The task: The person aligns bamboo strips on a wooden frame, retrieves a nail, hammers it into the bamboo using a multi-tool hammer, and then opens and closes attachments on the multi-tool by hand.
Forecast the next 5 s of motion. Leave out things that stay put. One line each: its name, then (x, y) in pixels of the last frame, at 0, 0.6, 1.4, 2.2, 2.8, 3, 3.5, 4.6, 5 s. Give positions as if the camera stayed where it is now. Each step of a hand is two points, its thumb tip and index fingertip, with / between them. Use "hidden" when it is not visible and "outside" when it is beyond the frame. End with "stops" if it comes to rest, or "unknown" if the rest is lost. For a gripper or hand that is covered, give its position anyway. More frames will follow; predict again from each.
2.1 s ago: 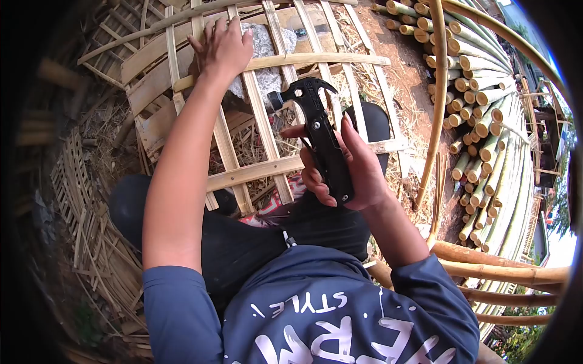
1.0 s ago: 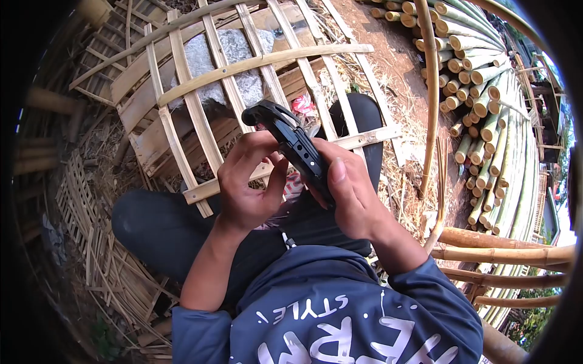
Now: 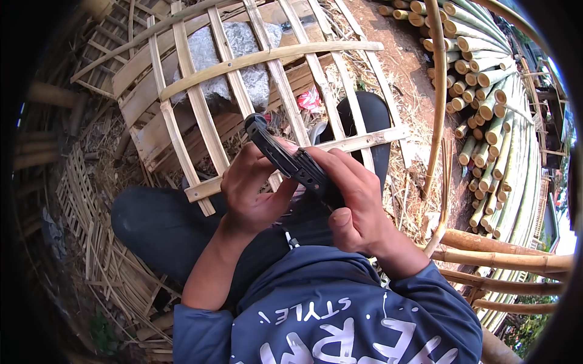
black multi-tool hammer: (297, 165) (297, 162) (328, 152) (303, 165) (301, 167) (302, 169) (290, 187) (249, 208) (250, 205)
left hand: (294, 169)/(294, 153) (293, 166)/(291, 151) (297, 175)/(297, 160) (309, 261)/(294, 254) (346, 305)/(343, 296) (345, 305)/(340, 297) (250, 178)/(223, 136) (221, 192)/(231, 157) (220, 197)/(224, 155)
right hand: (317, 221)/(310, 149) (331, 214)/(306, 146) (356, 138)/(308, 148) (343, 138)/(290, 166) (327, 140)/(287, 167) (320, 143)/(289, 171) (306, 160)/(285, 205) (264, 240)/(252, 198) (270, 235)/(256, 197)

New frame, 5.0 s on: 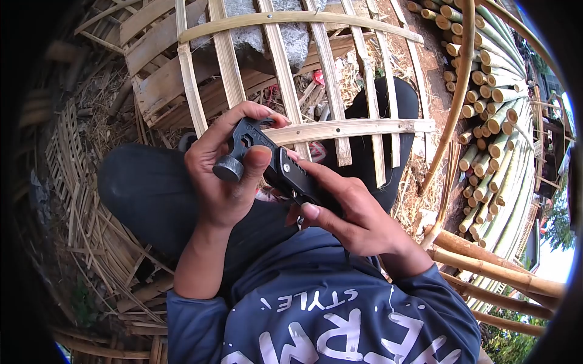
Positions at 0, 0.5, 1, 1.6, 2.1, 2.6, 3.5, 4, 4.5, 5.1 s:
black multi-tool hammer: (287, 174) (284, 170) (280, 170) (280, 170) (274, 168) (269, 171) (274, 175) (254, 168) (258, 163) (259, 163)
left hand: (265, 157)/(261, 109) (267, 157)/(258, 112) (251, 149)/(247, 109) (249, 139)/(247, 110) (235, 126)/(241, 110) (230, 128)/(235, 112) (229, 144)/(244, 103) (188, 133)/(215, 89) (181, 138)/(203, 89) (186, 140)/(206, 96)
right hand: (303, 212)/(288, 166) (297, 206)/(291, 159) (305, 213)/(293, 161) (310, 180)/(312, 170) (305, 172)/(304, 171) (304, 168)/(305, 170) (309, 176)/(299, 179) (299, 211)/(293, 175) (302, 206)/(302, 183) (298, 191)/(298, 181)

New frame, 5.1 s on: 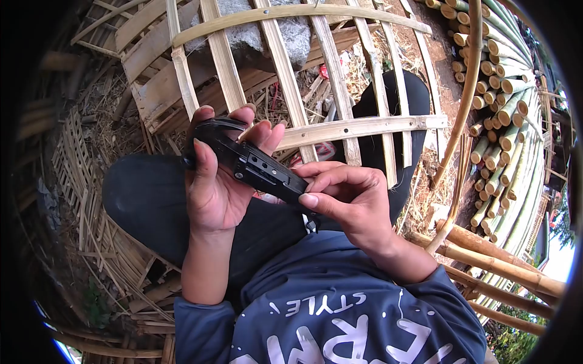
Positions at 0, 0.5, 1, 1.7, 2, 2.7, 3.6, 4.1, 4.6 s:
black multi-tool hammer: (261, 174) (258, 192) (260, 196) (264, 190) (265, 187) (265, 186) (265, 183) (292, 170) (293, 170)
left hand: (182, 155)/(200, 105) (188, 160)/(204, 121) (186, 159)/(212, 136) (192, 157)/(219, 120) (200, 151)/(225, 118) (208, 152)/(231, 121) (206, 148)/(227, 104) (250, 141)/(252, 94) (253, 142)/(252, 93)
right hand: (305, 200)/(305, 189) (302, 217)/(309, 210) (307, 202)/(308, 192) (293, 199)/(292, 187) (276, 201)/(277, 186) (279, 215)/(278, 191) (284, 226)/(296, 170) (325, 167)/(291, 152) (325, 172)/(289, 156)

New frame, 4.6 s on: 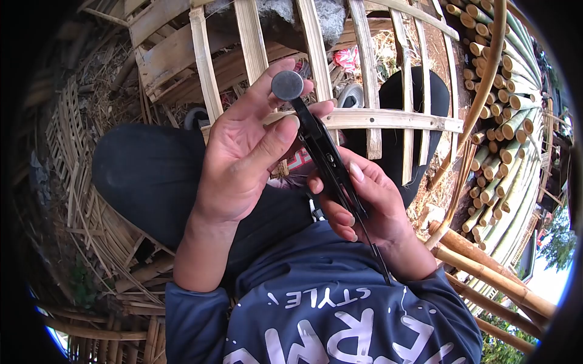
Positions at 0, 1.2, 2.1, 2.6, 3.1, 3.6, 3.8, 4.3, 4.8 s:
black multi-tool hammer: (324, 155) (317, 157) (305, 171) (295, 181) (302, 176) (304, 175) (308, 176) (314, 177) (318, 177)
left hand: (288, 116)/(287, 62) (271, 109)/(276, 69) (266, 104)/(273, 87) (277, 118)/(276, 96) (286, 135)/(274, 101) (303, 152)/(288, 109) (302, 158)/(290, 112) (303, 162)/(291, 116) (293, 165)/(290, 98)
right hand: (357, 161)/(315, 139) (385, 151)/(307, 144) (363, 245)/(303, 149) (337, 270)/(305, 157) (310, 239)/(295, 149) (306, 210)/(301, 153) (303, 212)/(306, 159) (308, 208)/(310, 159) (310, 199)/(319, 153)

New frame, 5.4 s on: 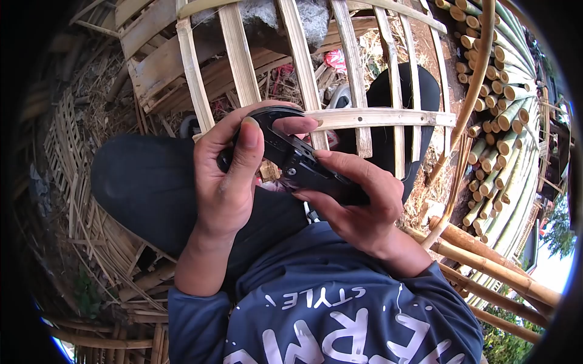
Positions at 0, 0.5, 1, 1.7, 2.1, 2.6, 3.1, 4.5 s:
black multi-tool hammer: (302, 169) (304, 166) (304, 166) (322, 192) (289, 244) (291, 233) (307, 215) (338, 191)
left hand: (243, 128)/(283, 104) (244, 122)/(282, 104) (247, 121)/(285, 104) (295, 174)/(300, 124) (257, 254)/(257, 203) (266, 247)/(261, 207) (288, 227)/(261, 207) (331, 222)/(315, 215)
right hand: (303, 192)/(323, 155) (306, 194)/(324, 145) (306, 194)/(317, 153) (316, 220)/(325, 182) (300, 258)/(297, 231) (299, 246)/(290, 221) (314, 235)/(310, 200) (341, 211)/(337, 178)

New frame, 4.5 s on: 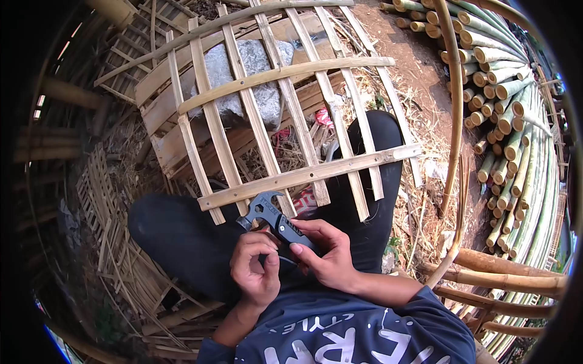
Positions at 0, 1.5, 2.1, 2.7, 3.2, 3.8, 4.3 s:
black multi-tool hammer: (287, 232) (272, 245) (268, 254) (267, 253) (266, 252) (270, 227) (271, 222)
left hand: (278, 253)/(270, 249) (261, 262)/(255, 228) (273, 271)/(258, 233) (276, 269)/(256, 235) (274, 264)/(254, 234) (277, 256)/(253, 221) (276, 258)/(250, 222)
right hand: (293, 247)/(290, 223) (282, 255)/(287, 232) (281, 260)/(285, 242) (280, 258)/(285, 236) (280, 257)/(284, 232) (293, 234)/(290, 208) (299, 216)/(274, 212)

